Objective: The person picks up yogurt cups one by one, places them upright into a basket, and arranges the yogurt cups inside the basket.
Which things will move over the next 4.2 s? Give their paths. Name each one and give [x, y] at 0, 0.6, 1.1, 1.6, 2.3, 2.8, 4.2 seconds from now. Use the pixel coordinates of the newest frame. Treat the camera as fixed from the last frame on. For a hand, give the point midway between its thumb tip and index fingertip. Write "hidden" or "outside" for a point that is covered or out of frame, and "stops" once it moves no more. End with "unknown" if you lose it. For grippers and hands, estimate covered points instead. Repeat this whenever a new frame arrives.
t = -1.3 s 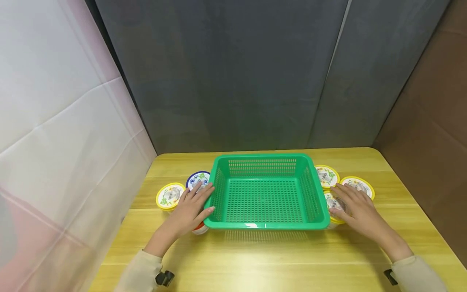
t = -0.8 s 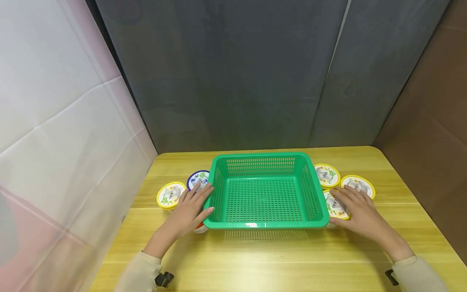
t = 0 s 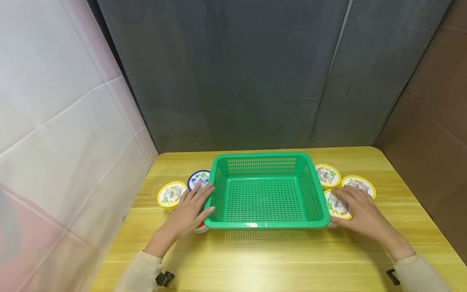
yogurt cup with yellow-rimmed lid: [338, 206] [340, 206] [344, 205] [346, 202] [350, 195] [351, 187] [302, 179]
right hand: [320, 205] [322, 205] [326, 204] [329, 199] [333, 191] [335, 184] [287, 179]

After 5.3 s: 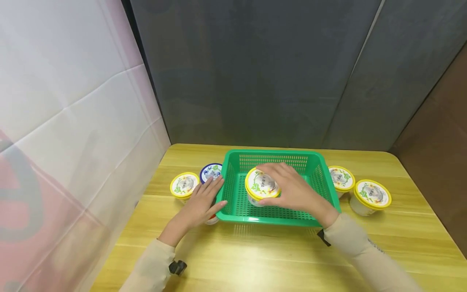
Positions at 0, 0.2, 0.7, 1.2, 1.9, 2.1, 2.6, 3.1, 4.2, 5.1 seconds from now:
yogurt cup with yellow-rimmed lid: [263, 186] [256, 189] [246, 194] [241, 197] stops
right hand: [247, 186] [239, 188] [230, 193] [225, 196] [225, 197] [225, 196] [225, 195] [236, 187] [291, 174] [333, 177]

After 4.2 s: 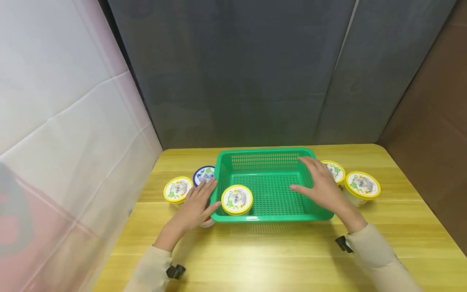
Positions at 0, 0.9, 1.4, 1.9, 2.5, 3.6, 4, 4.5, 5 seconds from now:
yogurt cup with yellow-rimmed lid: [361, 187] [361, 187] [361, 187] [358, 186] [358, 186] [362, 185] [363, 183] [363, 180] [362, 173]
right hand: [283, 171] [324, 172] [338, 175] [340, 179] [343, 181] [348, 180] [349, 178] [350, 174] [348, 168]

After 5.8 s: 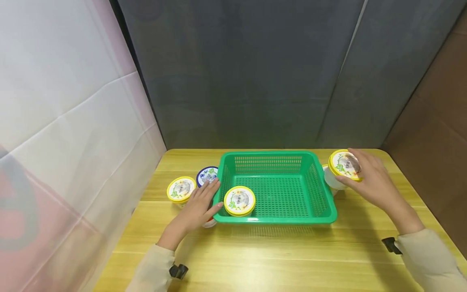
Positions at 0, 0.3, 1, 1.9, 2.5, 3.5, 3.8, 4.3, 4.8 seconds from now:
yogurt cup with yellow-rimmed lid: [344, 168] [330, 167] [301, 172] [280, 187] [274, 195] [271, 198] stops
right hand: [331, 163] [317, 165] [287, 170] [265, 185] [259, 193] [256, 197] [255, 198] [255, 197] [261, 191]

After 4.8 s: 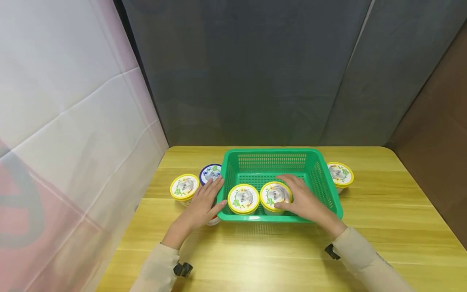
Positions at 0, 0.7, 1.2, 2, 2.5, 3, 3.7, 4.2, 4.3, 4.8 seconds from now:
yogurt cup with yellow-rimmed lid: [339, 175] [339, 175] [339, 175] [339, 174] [338, 175] [338, 175] [340, 174] [346, 170] [347, 169] [351, 161]
right hand: [265, 190] [296, 171] [319, 164] [328, 168] [327, 172] [326, 174] [328, 171] [335, 167] [336, 165] [341, 156]

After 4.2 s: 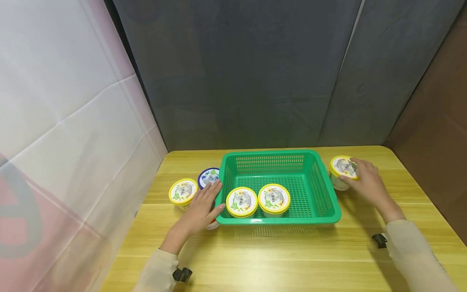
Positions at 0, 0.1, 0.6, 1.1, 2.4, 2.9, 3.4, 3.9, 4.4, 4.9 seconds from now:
yogurt cup with yellow-rimmed lid: [344, 170] [345, 169] [348, 161] [344, 155] [309, 174] [309, 186] [309, 191] [308, 195] stops
right hand: [333, 167] [334, 165] [339, 157] [334, 152] [298, 175] [297, 185] [298, 188] [297, 192] stops

